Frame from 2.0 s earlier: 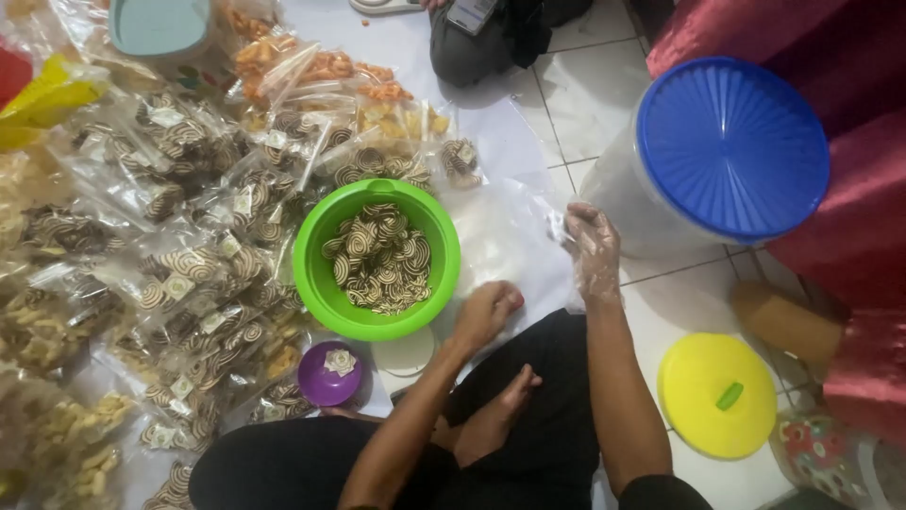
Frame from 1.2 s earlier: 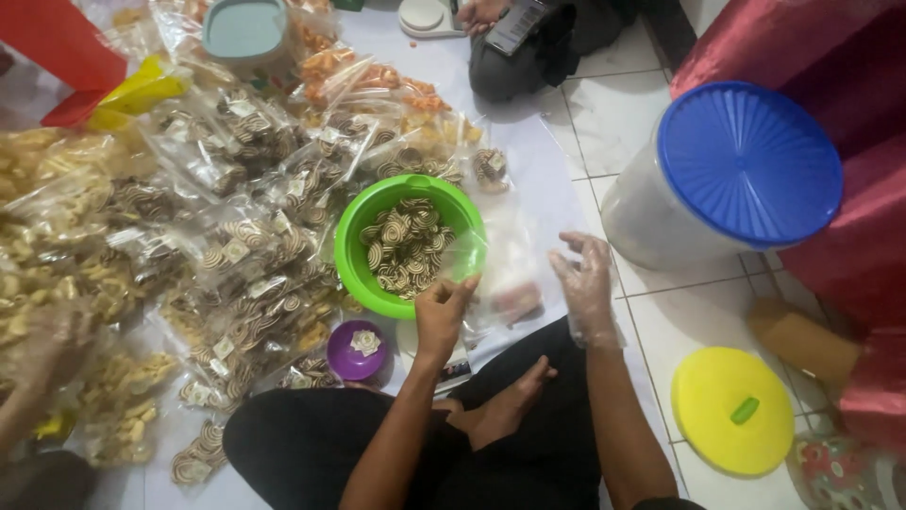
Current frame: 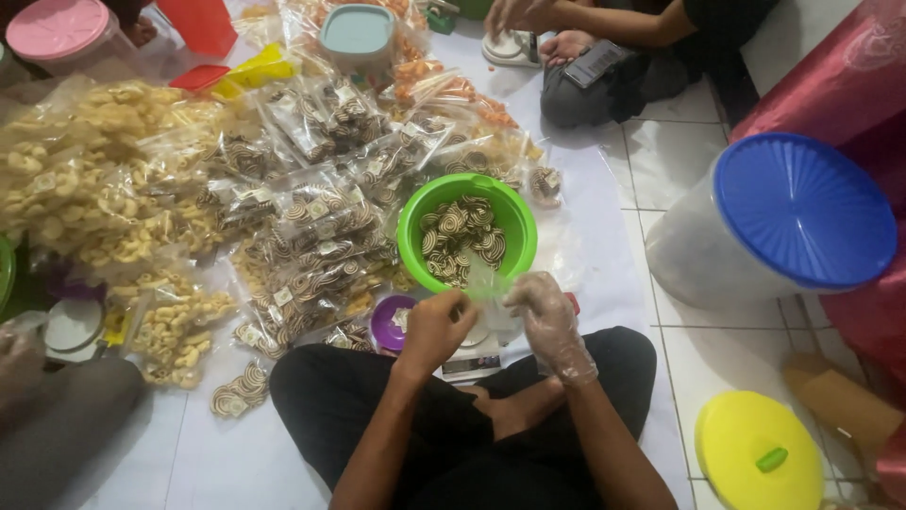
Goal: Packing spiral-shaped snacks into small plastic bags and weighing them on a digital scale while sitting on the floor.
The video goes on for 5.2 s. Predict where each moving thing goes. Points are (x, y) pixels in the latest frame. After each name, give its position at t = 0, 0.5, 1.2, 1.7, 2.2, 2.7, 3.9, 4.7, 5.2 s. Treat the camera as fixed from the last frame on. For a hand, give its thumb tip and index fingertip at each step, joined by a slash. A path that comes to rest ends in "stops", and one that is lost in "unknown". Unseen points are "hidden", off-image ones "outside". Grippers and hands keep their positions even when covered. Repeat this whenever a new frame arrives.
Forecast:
clear plastic bag: (488, 300) (465, 265) (470, 290) (478, 278) (491, 280) (480, 280) (442, 326) (370, 296) (373, 297)
left hand: (478, 311)/(466, 315) (480, 302)/(472, 313) (509, 331)/(500, 332) (480, 325)/(475, 328) (480, 327)/(484, 317) (506, 351)/(510, 346) (383, 297)/(392, 291) (311, 295)/(332, 287) (319, 293)/(336, 291)
right hand: (516, 291)/(512, 299) (489, 325)/(468, 307) (497, 286)/(469, 273) (503, 260)/(468, 251) (498, 262)/(489, 238) (475, 241)/(465, 232) (437, 345)/(443, 347) (433, 237)/(439, 198) (448, 258)/(445, 245)

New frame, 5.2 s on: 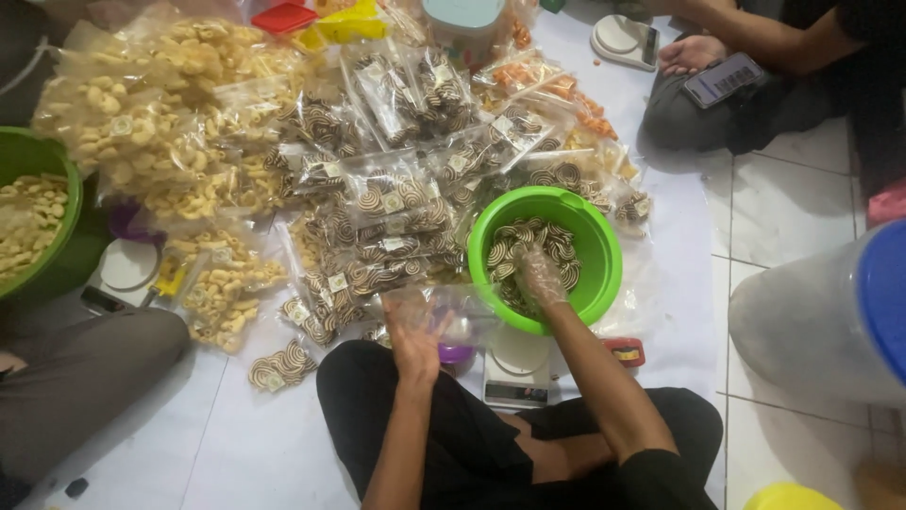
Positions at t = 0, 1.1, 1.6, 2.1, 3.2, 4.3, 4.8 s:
clear plastic bag: (439, 315) (443, 311) (449, 285) (461, 294) (434, 291) (459, 295) (467, 294)
left hand: (386, 302)/(401, 298) (389, 301)/(395, 296) (397, 283)/(392, 294) (418, 286)/(425, 283) (389, 295)/(408, 288) (422, 289)/(436, 285) (428, 288)/(457, 283)
right hand: (516, 278)/(516, 263) (504, 299)/(501, 290) (556, 258)/(560, 250) (496, 303)/(484, 281) (499, 291)/(509, 268) (509, 281)/(493, 276) (487, 312)/(482, 284)

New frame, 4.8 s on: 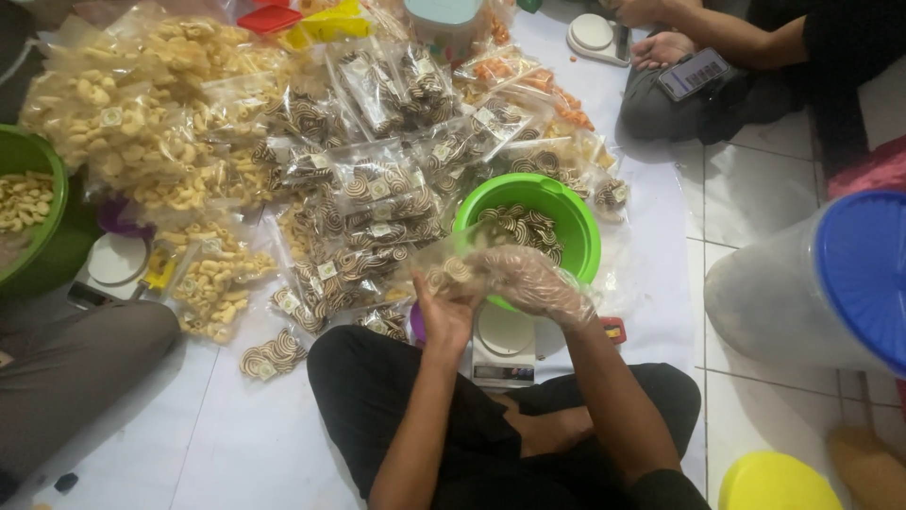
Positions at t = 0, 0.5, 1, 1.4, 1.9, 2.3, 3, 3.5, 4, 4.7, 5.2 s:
clear plastic bag: (453, 273) (466, 296) (456, 302) (449, 302) (447, 298) (455, 299) (455, 302) (443, 300) (435, 309) (439, 307) (456, 303)
handful of spiral snacks: hidden hidden hidden hidden hidden (530, 235) (494, 249) hidden hidden hidden hidden
left hand: (415, 272)/(444, 270) (434, 288)/(459, 286) (417, 294)/(441, 286) (420, 299)/(436, 290) (420, 297)/(437, 291) (425, 292)/(437, 283) (421, 292)/(453, 289) (429, 292)/(442, 285) (403, 302)/(428, 293) (406, 300)/(429, 291) (432, 293)/(437, 287)
right hand: (471, 282)/(466, 260) (487, 251)/(472, 241) (526, 204)/(519, 194) (479, 255)/(485, 240) (502, 281)/(501, 273) (538, 234)/(534, 224) (496, 244)/(482, 241) (498, 270)/(485, 261) (484, 276)/(477, 263) (505, 259)/(504, 261) (516, 271)/(506, 260)

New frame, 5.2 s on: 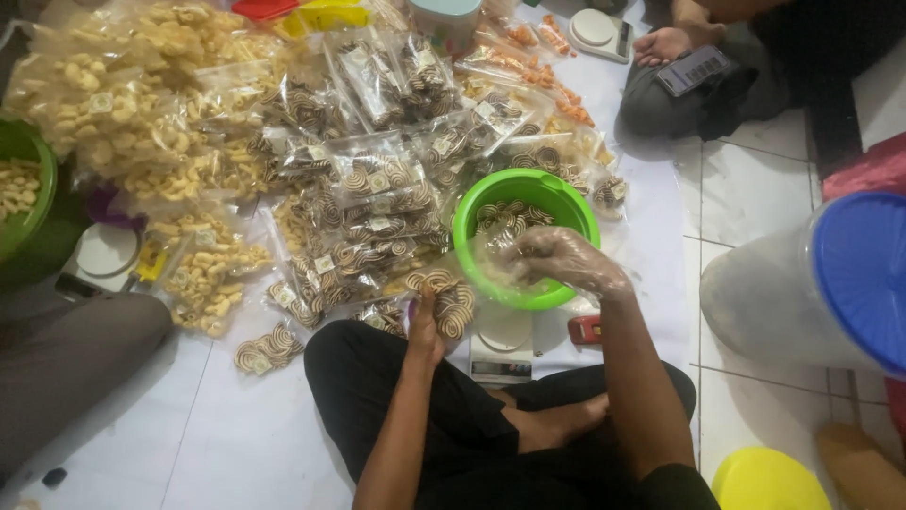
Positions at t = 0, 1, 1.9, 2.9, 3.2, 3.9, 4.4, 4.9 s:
clear plastic bag: (452, 296) (385, 297) (382, 300) (391, 300) (391, 298) (409, 313) (408, 313) (398, 297)
small paper label: hidden hidden hidden hidden (466, 257) (411, 311) (403, 313) (387, 302)
left hand: (427, 287)/(433, 280) (358, 303)/(370, 291) (360, 304)/(372, 292) (368, 305)/(375, 290) (369, 301)/(378, 290) (397, 306)/(406, 297) (393, 302)/(401, 292) (367, 291)/(384, 279)
right hand: (514, 266)/(504, 254) (422, 294)/(422, 289) (435, 317)/(430, 312) (447, 302)/(447, 301) (474, 254)/(473, 254) (415, 304)/(418, 292) (432, 317)/(432, 298) (481, 285)/(480, 253)

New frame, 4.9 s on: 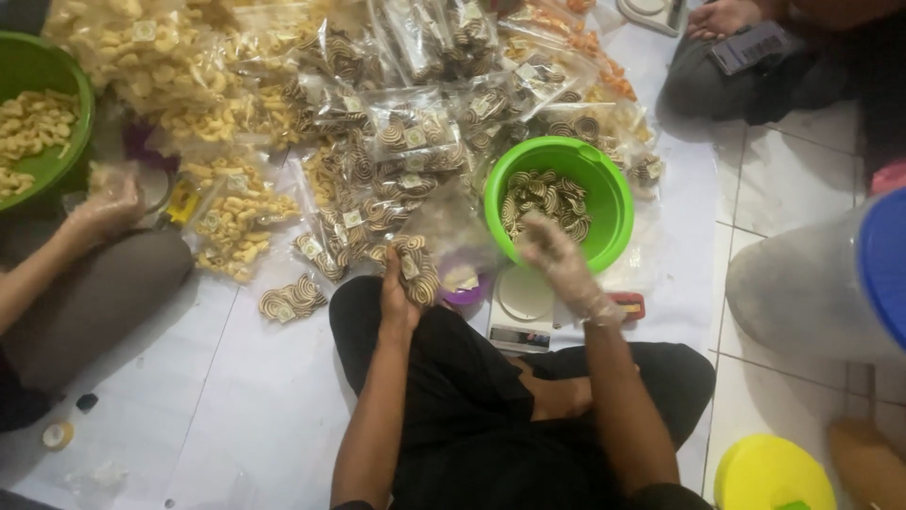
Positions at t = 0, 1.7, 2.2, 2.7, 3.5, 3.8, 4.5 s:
clear plastic bag: (420, 261) (521, 297) (528, 296) (530, 299) (532, 298) (532, 303) (548, 301)
small paper label: (409, 265) (524, 305) (527, 301) (530, 299) (531, 303) hidden hidden
left hand: (390, 251)/(407, 242) (510, 280)/(507, 273) (511, 286)/(504, 263) (510, 285)/(496, 255) (513, 280)/(506, 267) (515, 287)/(506, 285) (519, 273)/(524, 284)
right hand: (511, 254)/(512, 222) (547, 293)/(545, 280) (550, 302)/(554, 284) (553, 302)/(560, 284) (548, 295)/(555, 284) (558, 301)/(556, 301) (590, 283)/(586, 279)

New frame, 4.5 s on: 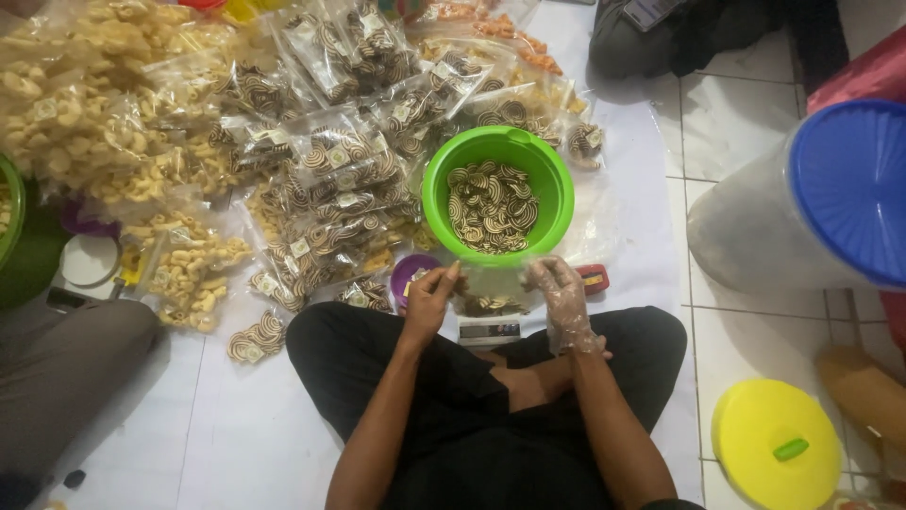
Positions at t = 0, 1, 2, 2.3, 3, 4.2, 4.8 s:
clear plastic bag: (493, 290) (493, 276) (492, 286) (491, 293) (496, 295) (571, 316) (588, 300)
left hand: (458, 268)/(467, 278) (464, 285)/(462, 262) (459, 288)/(467, 276) (466, 299)/(463, 287) (469, 301)/(475, 283) (554, 308)/(556, 303) (592, 288)/(577, 288)
right hand: (529, 263)/(527, 260) (525, 276)/(524, 261) (526, 284)/(517, 266) (522, 284)/(522, 279) (526, 293)/(518, 275) (586, 315)/(585, 314) (607, 289)/(599, 276)

